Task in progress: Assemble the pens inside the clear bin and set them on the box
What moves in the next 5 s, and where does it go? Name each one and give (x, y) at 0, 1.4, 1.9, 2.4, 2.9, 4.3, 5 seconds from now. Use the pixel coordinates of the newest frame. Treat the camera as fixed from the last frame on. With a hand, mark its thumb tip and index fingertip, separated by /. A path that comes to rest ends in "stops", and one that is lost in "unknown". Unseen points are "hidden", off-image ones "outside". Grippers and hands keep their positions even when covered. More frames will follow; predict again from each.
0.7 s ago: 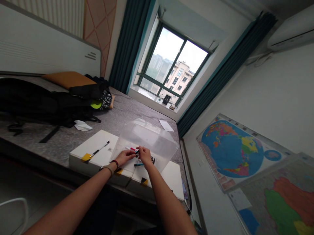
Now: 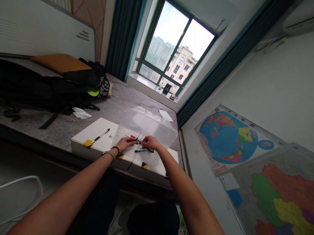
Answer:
teal pen with black grip: (141, 151) (141, 151) (141, 151) (138, 144) (138, 143) (140, 141) (138, 140)
left hand: (137, 143)/(137, 141) (136, 141)/(137, 140) (136, 142)/(135, 140) (132, 142)/(133, 142) (140, 147)/(132, 146) stops
right hand: (142, 145)/(143, 143) (151, 144)/(149, 143) (146, 152)/(144, 150) (144, 147)/(143, 146) (144, 144)/(143, 142) (148, 151)/(147, 149) (147, 148)/(145, 147)

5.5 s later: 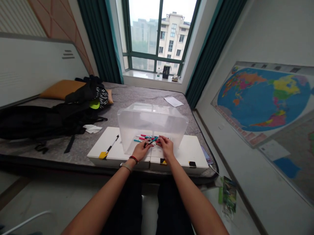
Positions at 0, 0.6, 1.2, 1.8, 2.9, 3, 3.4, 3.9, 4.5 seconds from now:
teal pen with black grip: (152, 141) (150, 139) (145, 137) (144, 137) (144, 137) (145, 137) (144, 137) (146, 137) (148, 138)
left hand: (152, 145)/(148, 148) (150, 143)/(147, 147) (147, 141)/(144, 145) stops
right hand: (161, 138)/(160, 136) (157, 139)/(156, 139) (157, 138)/(156, 135) (154, 140)/(152, 141) (153, 139)/(152, 140) (152, 139)/(152, 139) (152, 139)/(153, 138) (151, 143)/(151, 143) (148, 142)/(148, 141)

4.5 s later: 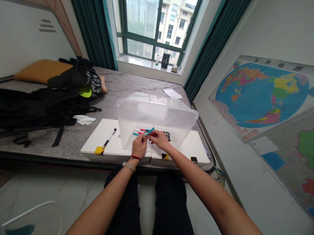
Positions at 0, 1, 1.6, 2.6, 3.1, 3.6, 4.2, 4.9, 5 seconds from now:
right hand: (149, 137)/(149, 137) (156, 126)/(156, 126) (154, 128)/(153, 127) (159, 140)/(156, 139) (159, 140)/(157, 141) (162, 136)/(160, 136) (155, 143)/(154, 143) (157, 127)/(157, 127) (157, 127)/(156, 127)

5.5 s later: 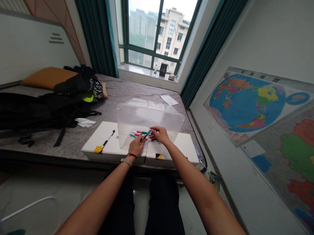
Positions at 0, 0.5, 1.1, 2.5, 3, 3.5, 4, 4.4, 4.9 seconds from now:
teal pen with black grip: (147, 135) (147, 134) (146, 136) (147, 136) (148, 136) (147, 137) (148, 140) (150, 141) (150, 140)
right hand: (151, 130)/(149, 129) (151, 132)/(150, 129) (148, 133)/(149, 131) (154, 131)/(150, 130) (154, 133)/(150, 132) (149, 139)/(147, 138) (150, 140)/(149, 140) stops

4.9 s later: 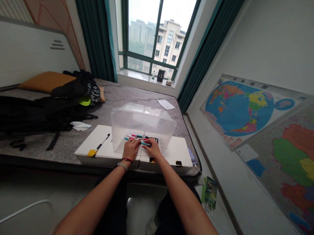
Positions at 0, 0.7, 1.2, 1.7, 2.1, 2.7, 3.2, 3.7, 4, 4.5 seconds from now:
right hand: (143, 145)/(144, 143) (145, 143)/(146, 143) (146, 142)/(147, 143) (148, 141)/(148, 138) (148, 139)/(149, 136) (148, 140)/(147, 140) (151, 138)/(151, 143) stops

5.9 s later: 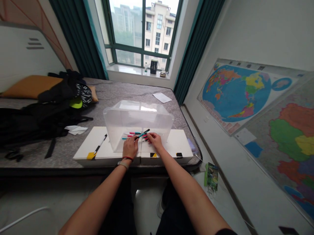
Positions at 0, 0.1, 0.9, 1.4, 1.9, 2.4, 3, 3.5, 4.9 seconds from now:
teal pen with black grip: (141, 135) (139, 135) (137, 134) (136, 133) (135, 133) (134, 132) (137, 132) (138, 133) (140, 135)
right hand: (148, 135)/(147, 136) (149, 135)/(147, 136) (150, 146)/(148, 145) (151, 137)/(151, 137) (152, 141)/(151, 140) unknown

